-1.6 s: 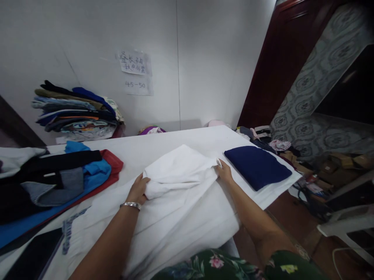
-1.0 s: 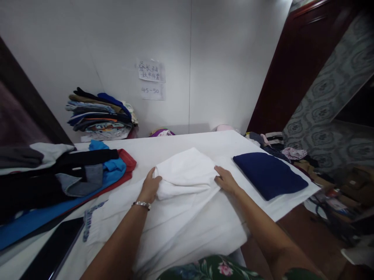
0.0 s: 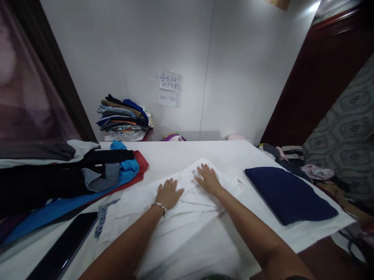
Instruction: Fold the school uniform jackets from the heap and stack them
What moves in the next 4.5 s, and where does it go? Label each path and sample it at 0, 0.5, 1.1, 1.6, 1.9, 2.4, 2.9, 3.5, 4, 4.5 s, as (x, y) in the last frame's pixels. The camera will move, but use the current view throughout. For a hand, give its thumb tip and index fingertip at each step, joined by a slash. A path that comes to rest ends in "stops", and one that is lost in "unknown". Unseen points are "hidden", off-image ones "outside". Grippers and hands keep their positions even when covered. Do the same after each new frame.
white school uniform jacket: (177, 201) (175, 200) (174, 196) (176, 196) (177, 196) (179, 197) (181, 199) (177, 207) (182, 203) (196, 192)
left hand: (182, 189)/(176, 180) (182, 188)/(176, 180) (183, 185)/(177, 178) (197, 191)/(200, 192) (194, 188)/(197, 189) (197, 204)/(198, 195) (191, 207)/(190, 191) (178, 215)/(175, 200) (122, 228)/(110, 218) (146, 196)/(143, 188)
right hand: (196, 181)/(196, 171) (195, 172)/(195, 167) (238, 178)/(239, 175) (241, 181)/(238, 177) (232, 185)/(232, 177) (232, 186)/(226, 172) (223, 174)/(219, 165) (222, 169)/(224, 166) (220, 172)/(222, 170) (234, 176)/(238, 174)

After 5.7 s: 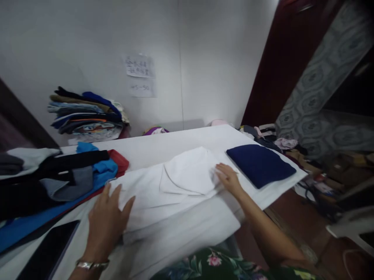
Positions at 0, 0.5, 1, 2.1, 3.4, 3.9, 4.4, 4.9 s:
left hand: (132, 195)/(123, 184) (199, 190)/(199, 181) (196, 189)/(193, 192) (169, 170)/(169, 167) (171, 170)/(171, 169) (208, 184)/(204, 179) (200, 180)/(201, 182) (200, 196)/(199, 188)
right hand: (218, 173)/(215, 168) (234, 174)/(233, 173) (233, 180)/(228, 169) (203, 166)/(203, 157) (234, 154)/(233, 152) (236, 176)/(233, 169) (230, 174)/(229, 171) (233, 180)/(223, 170)

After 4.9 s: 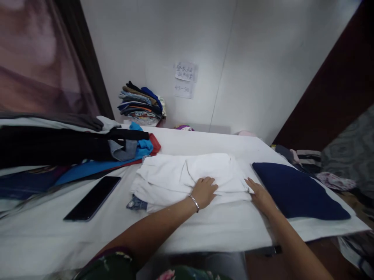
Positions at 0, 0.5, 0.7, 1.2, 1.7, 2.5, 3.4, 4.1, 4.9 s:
left hand: (216, 195)/(217, 188) (211, 192)/(208, 178) (205, 193)/(202, 179) (187, 180)/(182, 169) (153, 173)/(145, 166) (194, 181)/(191, 172) (194, 182)/(192, 172) (195, 184)/(191, 172) (146, 169)/(136, 171)
right hand: (254, 194)/(245, 180) (236, 184)/(235, 174) (235, 187)/(234, 177) (219, 169)/(219, 160) (202, 178)/(202, 169) (201, 175)/(202, 166) (206, 160)/(208, 155) (195, 171)/(196, 163) (197, 172)/(197, 165)

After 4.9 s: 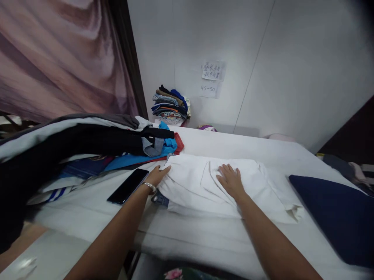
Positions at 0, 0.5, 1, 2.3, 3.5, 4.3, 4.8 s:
white school uniform jacket: (214, 185) (212, 184) (208, 182) (209, 183) (209, 183) (211, 187) (213, 186)
left hand: (170, 166)/(161, 166) (172, 166)/(169, 164) (170, 166)/(163, 157) (208, 186)/(206, 189) (201, 187)/(204, 187) (160, 198)/(166, 187) (158, 194)/(168, 194)
right hand: (219, 176)/(219, 168) (211, 182)/(211, 173) (206, 187)/(205, 176) (225, 197)/(223, 186) (210, 183)/(209, 174) (211, 198)/(206, 184) (215, 209)/(209, 207)

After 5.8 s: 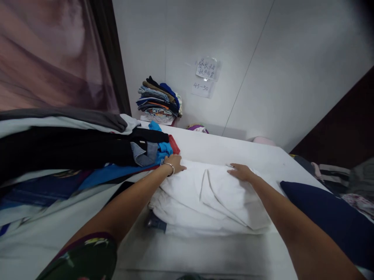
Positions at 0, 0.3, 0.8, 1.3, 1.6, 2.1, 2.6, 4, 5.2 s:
white school uniform jacket: (209, 198) (208, 198) (208, 198) (208, 198) (209, 197) (214, 196) (213, 196) (216, 197) (221, 201)
left hand: (186, 167)/(181, 160) (185, 168)/(182, 162) (184, 167)/(182, 161) (180, 166)/(177, 166) (197, 167)/(195, 163) (213, 186)/(213, 181) (213, 186)/(213, 179) (160, 184)/(155, 185) (163, 218)/(167, 208)
right hand: (229, 171)/(230, 165) (231, 171)/(232, 165) (231, 170)/(232, 165) (229, 174)/(226, 170) (225, 178)/(223, 170) (248, 169)/(246, 165) (245, 169)/(245, 170) (221, 193)/(218, 179) (257, 229)/(249, 217)

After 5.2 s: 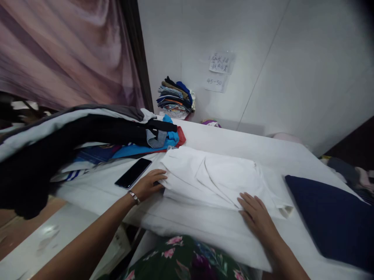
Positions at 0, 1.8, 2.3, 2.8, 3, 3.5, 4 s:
right hand: (244, 210)/(238, 199) (224, 171)/(225, 160) (201, 180)/(203, 169) (199, 177)/(202, 166) (199, 177)/(201, 166) (198, 173)/(201, 162) (198, 176)/(199, 167)

